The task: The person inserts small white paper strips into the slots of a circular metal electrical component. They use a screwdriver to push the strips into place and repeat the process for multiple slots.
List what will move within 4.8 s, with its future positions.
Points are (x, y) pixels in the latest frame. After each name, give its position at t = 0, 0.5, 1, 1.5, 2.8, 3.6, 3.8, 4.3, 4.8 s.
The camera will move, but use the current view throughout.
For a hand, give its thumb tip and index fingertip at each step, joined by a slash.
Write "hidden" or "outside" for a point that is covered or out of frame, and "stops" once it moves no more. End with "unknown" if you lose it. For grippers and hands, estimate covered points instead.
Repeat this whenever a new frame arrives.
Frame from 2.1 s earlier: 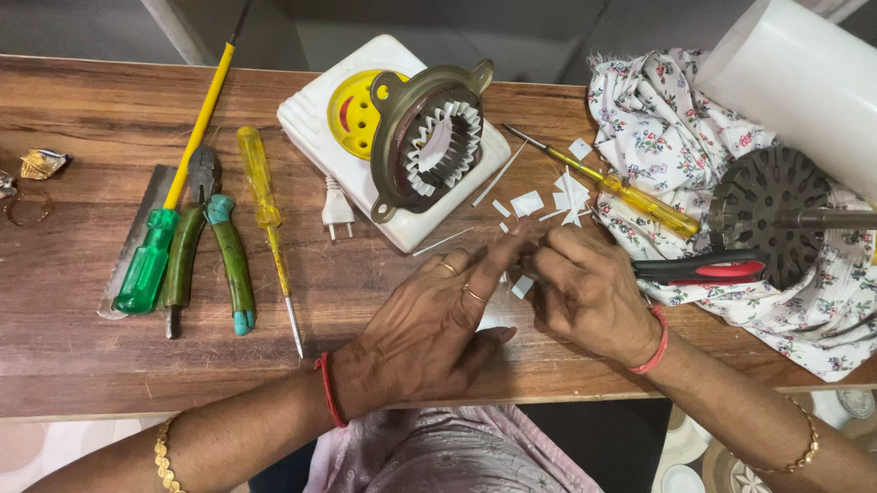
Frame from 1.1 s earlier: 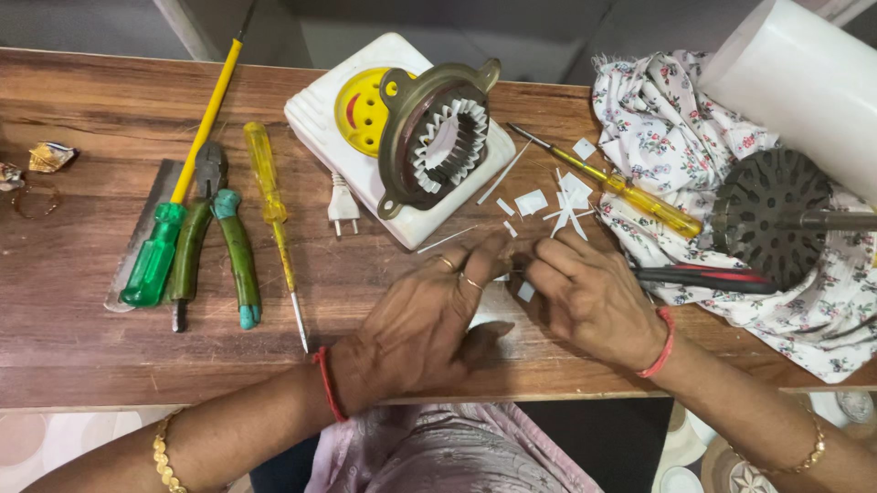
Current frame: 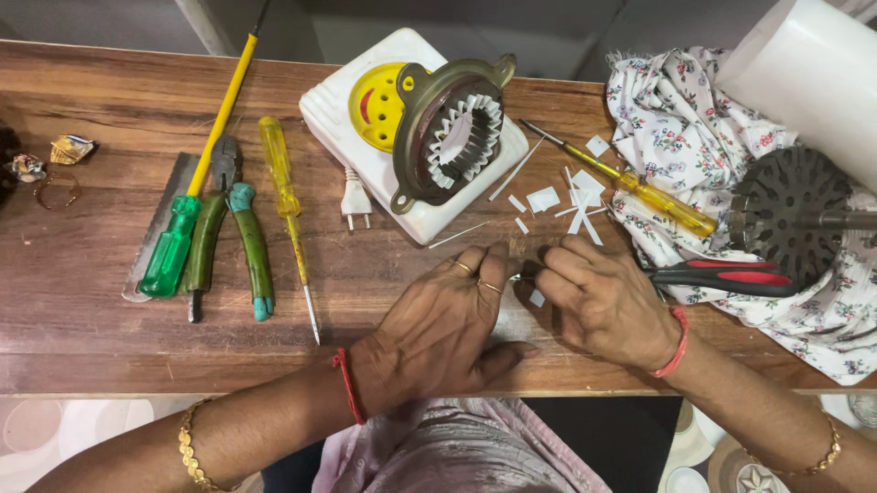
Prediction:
small white paper strip: (513, 277) (514, 272) (506, 268) (504, 272) (504, 265) (498, 263) (502, 255) (507, 259) (499, 262)
left hand: (517, 352)/(495, 242) (511, 349)/(503, 261) (491, 305)/(508, 234) (502, 283)/(505, 219) (486, 272)/(495, 268) (480, 268)/(482, 258) (482, 264)/(488, 258) (496, 268)/(496, 258) (485, 267)/(482, 265)
right hand: (566, 305)/(545, 284) (571, 290)/(559, 279) (530, 285)/(531, 254) (535, 275)/(534, 260) (520, 267)/(522, 267) (512, 280)/(504, 250) (517, 269)/(509, 240) (529, 261)/(524, 260) (506, 282)/(493, 244)

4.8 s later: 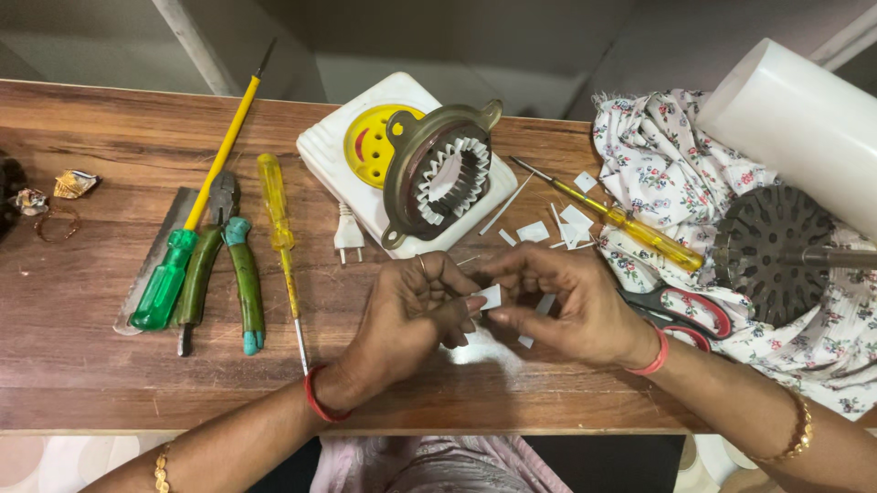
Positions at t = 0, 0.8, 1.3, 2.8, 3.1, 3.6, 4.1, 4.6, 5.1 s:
small white paper strip: (488, 297) (489, 303) (489, 298) (451, 220) (450, 223) (452, 224) (452, 226) (446, 222) hidden
left hand: (474, 303)/(472, 300) (472, 303)/(473, 301) (491, 309)/(486, 295) (437, 93)/(421, 91) (441, 116)/(466, 136) (444, 131)/(469, 145) (453, 139)/(474, 151) (440, 135)/(466, 147) (435, 134)/(464, 153)
right hand: (495, 318)/(482, 280) (507, 317)/(493, 295) (509, 302)/(502, 293) (457, 232)/(462, 230) (458, 236)/(460, 234) (462, 230)/(474, 233) (461, 229)/(465, 232) (455, 227)/(462, 236) (460, 243)/(458, 243)

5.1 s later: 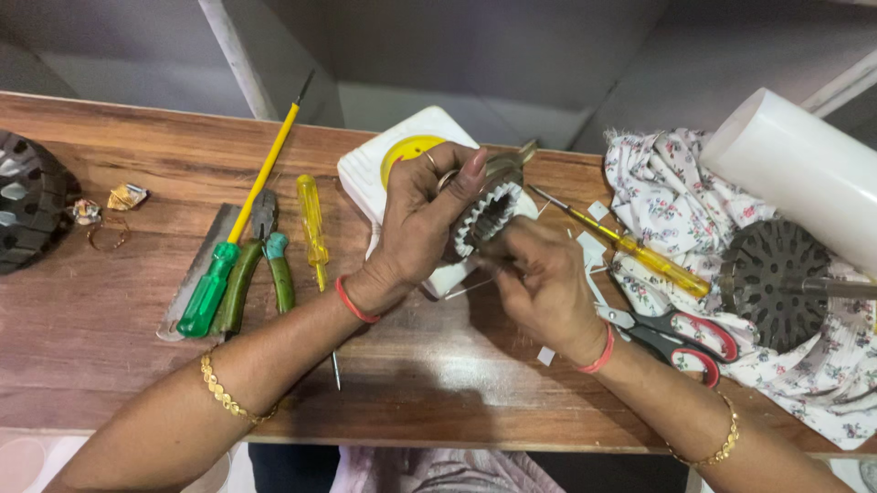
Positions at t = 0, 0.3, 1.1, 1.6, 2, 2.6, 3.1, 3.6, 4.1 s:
left hand: (478, 162)/(499, 178) (485, 171)/(501, 184) (470, 153)/(484, 182) (466, 166)/(489, 172) (474, 168)/(493, 176) (468, 165)/(487, 185) (461, 154)/(485, 165) (465, 156)/(492, 168) (465, 161)/(492, 169)

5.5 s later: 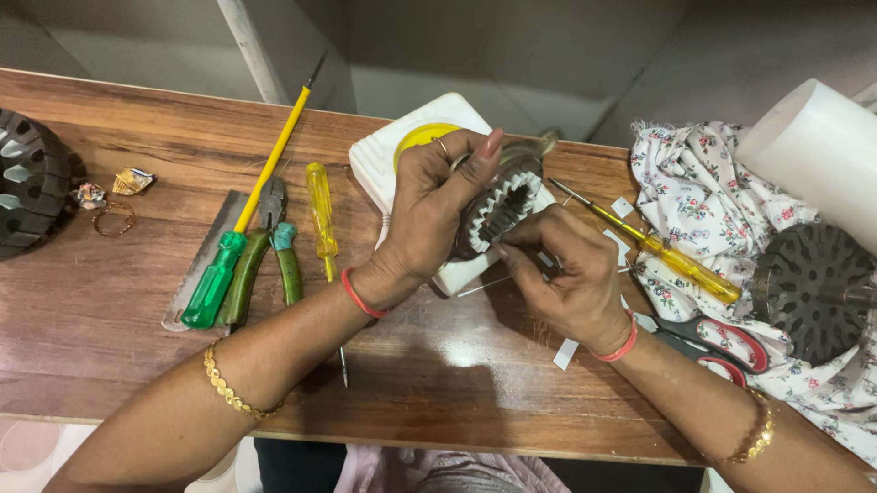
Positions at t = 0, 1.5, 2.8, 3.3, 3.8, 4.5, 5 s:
circular metal motor stator: (493, 201) (500, 203) (496, 195) (517, 180) (532, 169) (502, 189) (506, 193)
yellow tester screwdriver with dark tip: (651, 245) (651, 245) (644, 234) (714, 227) (699, 229) (668, 295) (658, 300)
left hand: (490, 143)/(509, 174) (499, 140)/(504, 183) (529, 156)/(527, 136) (534, 144)/(537, 120) (521, 129)/(543, 106) (495, 208)/(498, 162) (504, 197)/(510, 153)
right hand: (505, 251)/(510, 243) (594, 255)/(599, 237) (622, 228)/(625, 209) (691, 214)/(672, 187) (673, 208)/(668, 198) (623, 297)/(591, 251) (612, 294)/(581, 245)

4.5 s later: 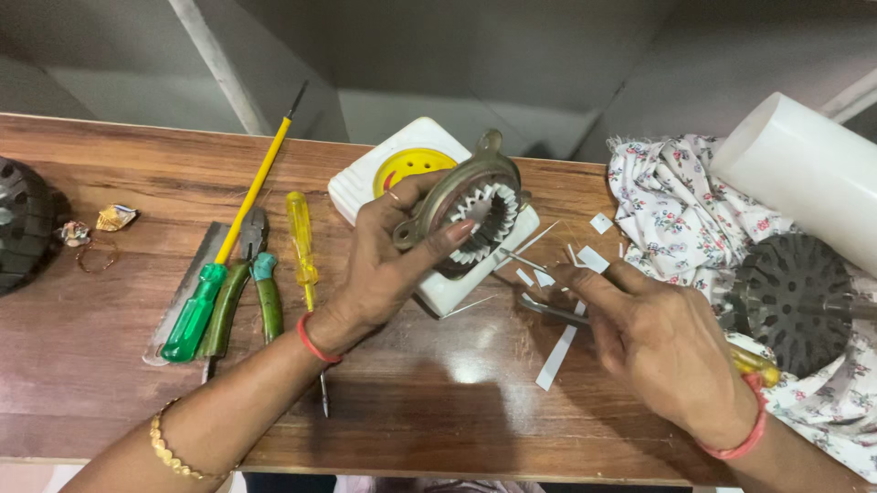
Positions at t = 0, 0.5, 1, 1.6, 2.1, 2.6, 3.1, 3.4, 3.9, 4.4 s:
circular metal motor stator: (469, 212) (473, 215) (484, 222) (482, 217) (478, 212) (479, 220) stops
yellow tester screwdriver with dark tip: (637, 314) (628, 317) (607, 329) (589, 320) (614, 303) (602, 323) (618, 295) hidden hidden hidden
left hand: (462, 231)/(465, 185) (467, 222)/(476, 176) (493, 228)/(501, 188) (479, 201)/(496, 171) (470, 187)/(491, 167) (476, 207)/(490, 176) (479, 208)/(492, 178) (472, 219)/(467, 168) (473, 222)/(459, 181) (473, 213)/(459, 197)
right hand: (597, 314)/(563, 270) (587, 312)/(553, 264) (567, 330)/(540, 272) (535, 315)/(524, 257) (546, 314)/(539, 266) (566, 324)/(535, 265) (601, 291)/(603, 272) (515, 254)/(520, 255) (509, 249)/(508, 244) (507, 248)/(517, 244)

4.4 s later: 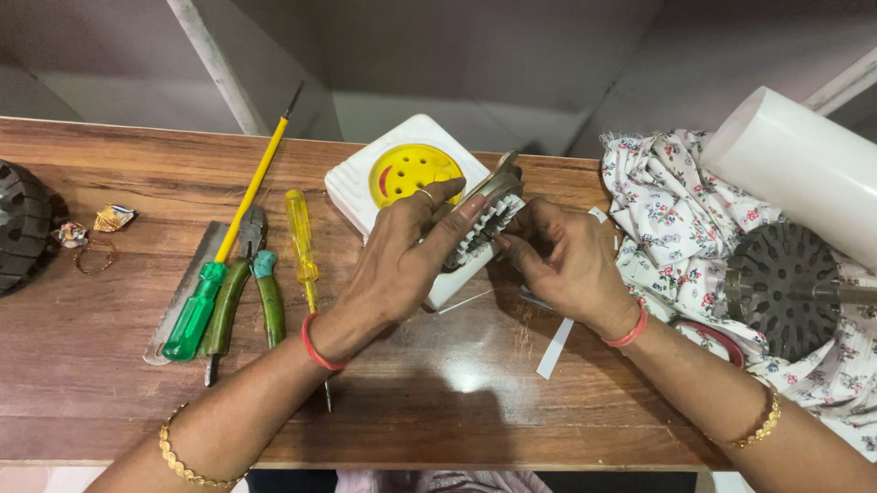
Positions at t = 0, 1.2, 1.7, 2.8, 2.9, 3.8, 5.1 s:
circular metal motor stator: (480, 219) (479, 204) (472, 208) stops
yellow tester screwdriver with dark tip: hidden hidden hidden (536, 337) (538, 334) (521, 317) (530, 321)
small white paper strip: (550, 265) (550, 265) (550, 265) (550, 265) (553, 267) (602, 219) (564, 280)
left hand: (473, 205)/(457, 191) (448, 201)/(471, 202) (448, 214)/(470, 188) (542, 418)/(563, 374) (540, 416)/(548, 376) (516, 365)/(536, 335) (549, 291)/(552, 275)
right hand: (506, 241)/(516, 237) (531, 228)/(528, 211) (512, 248)/(509, 245) (596, 256)/(594, 245) (570, 273)/(572, 259) (605, 235)/(600, 221) (575, 289)/(581, 282)

